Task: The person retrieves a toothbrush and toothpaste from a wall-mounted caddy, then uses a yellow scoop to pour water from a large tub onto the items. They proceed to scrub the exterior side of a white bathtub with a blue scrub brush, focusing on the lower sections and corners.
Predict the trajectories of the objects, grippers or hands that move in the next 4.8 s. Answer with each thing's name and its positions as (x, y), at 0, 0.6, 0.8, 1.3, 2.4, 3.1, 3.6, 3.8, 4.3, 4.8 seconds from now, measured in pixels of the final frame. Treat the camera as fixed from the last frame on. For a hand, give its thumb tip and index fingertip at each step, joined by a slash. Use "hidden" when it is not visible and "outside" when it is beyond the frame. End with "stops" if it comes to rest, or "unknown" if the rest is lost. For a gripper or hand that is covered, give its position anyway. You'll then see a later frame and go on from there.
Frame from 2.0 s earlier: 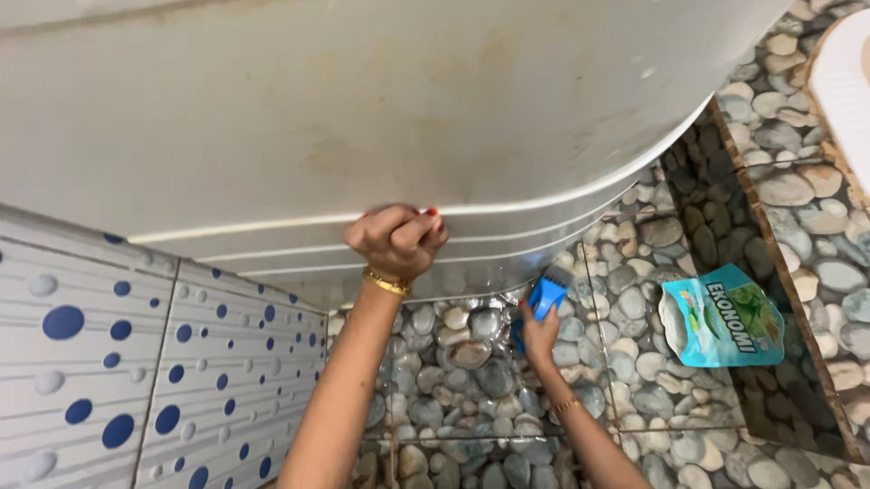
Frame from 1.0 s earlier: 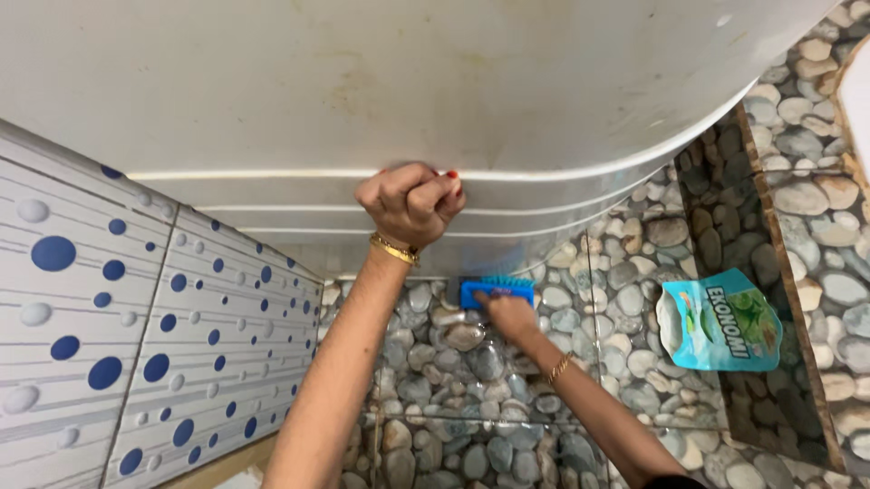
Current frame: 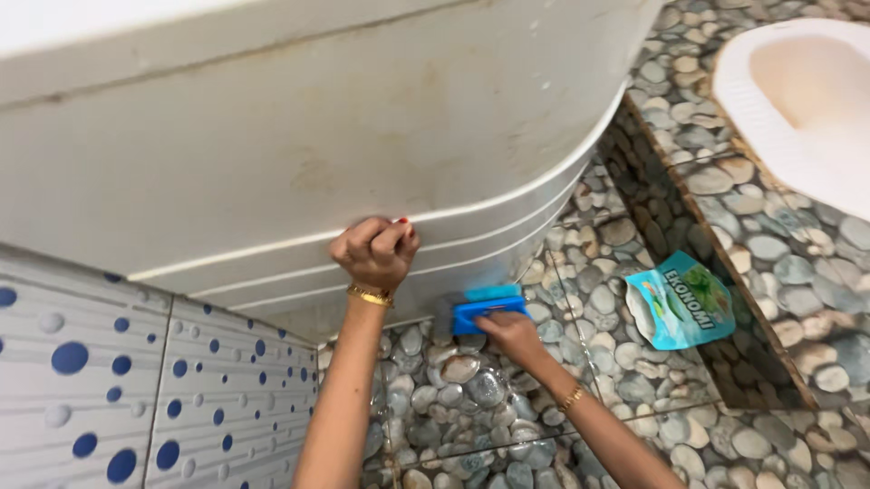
blue scrub brush: (488, 311) (619, 190) (593, 198) (605, 198) (575, 229) (607, 152) (596, 197) (605, 144) (614, 172) (581, 215)
left hand: (408, 222)/(402, 228) (407, 224)/(397, 230) (404, 222)/(395, 226) (475, 197)/(468, 193) outside (618, 145)/(623, 99) (608, 142)/(613, 118) (617, 132)/(623, 117) (613, 131)/(617, 120) (611, 138)/(614, 124)
right hand: (492, 332)/(478, 321) (598, 200)/(634, 179) (574, 219)/(610, 188) (610, 175)/(616, 174) (586, 207)/(583, 216) (610, 157)/(623, 133) (591, 207)/(619, 183) (601, 151)/(619, 121) (609, 189)/(635, 145) (579, 231)/(609, 205)

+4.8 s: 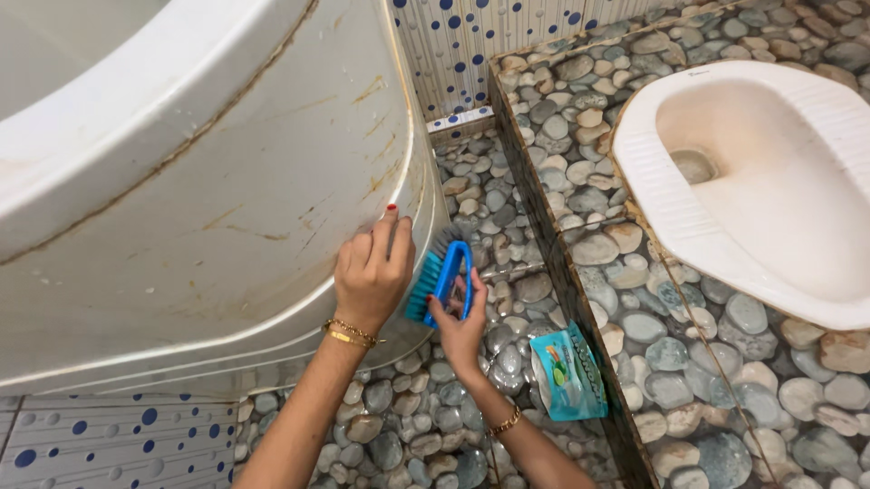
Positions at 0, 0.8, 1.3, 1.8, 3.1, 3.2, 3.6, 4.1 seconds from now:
blue scrub brush: (440, 281) (453, 249) (422, 288) (451, 181) (403, 272) (420, 248) (335, 334) (456, 215)
left hand: (400, 233)/(401, 220) (369, 269)/(382, 249) (373, 281)/(386, 258) (366, 277)/(379, 257) (275, 209)/(218, 168) (271, 203)/(206, 141) (200, 161)/(148, 110) (383, 280)/(393, 261)
right hand: (434, 299)/(472, 270) (447, 256)/(480, 233) (402, 327)/(454, 272) (445, 196)/(475, 147) (390, 321)/(430, 274) (410, 290)/(451, 246) (356, 380)/(348, 377) (450, 226)/(484, 187)

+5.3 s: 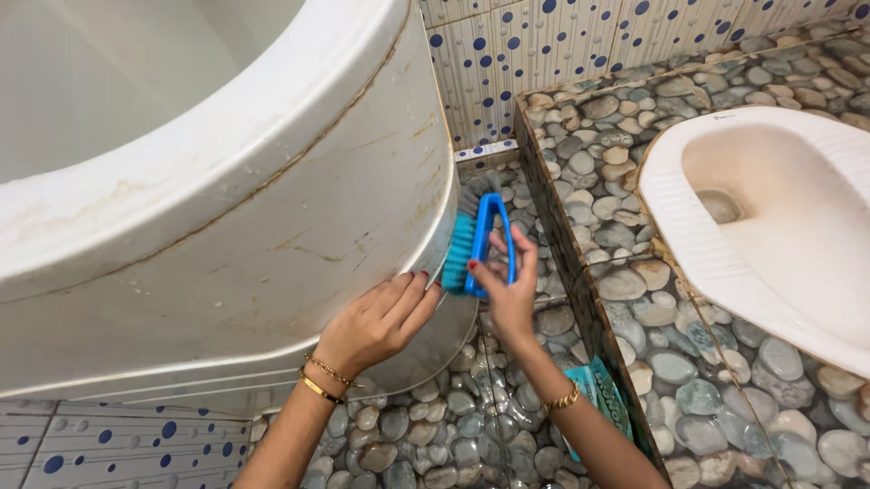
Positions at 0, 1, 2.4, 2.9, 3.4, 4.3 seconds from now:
blue scrub brush: (478, 243) (474, 251) (455, 298) (473, 280) (482, 219) (473, 291)
right hand: (473, 263)/(510, 226) (458, 279)/(504, 233) (431, 334)/(485, 292) (464, 300)/(501, 267) (475, 237)/(500, 188) (466, 310)/(504, 281)

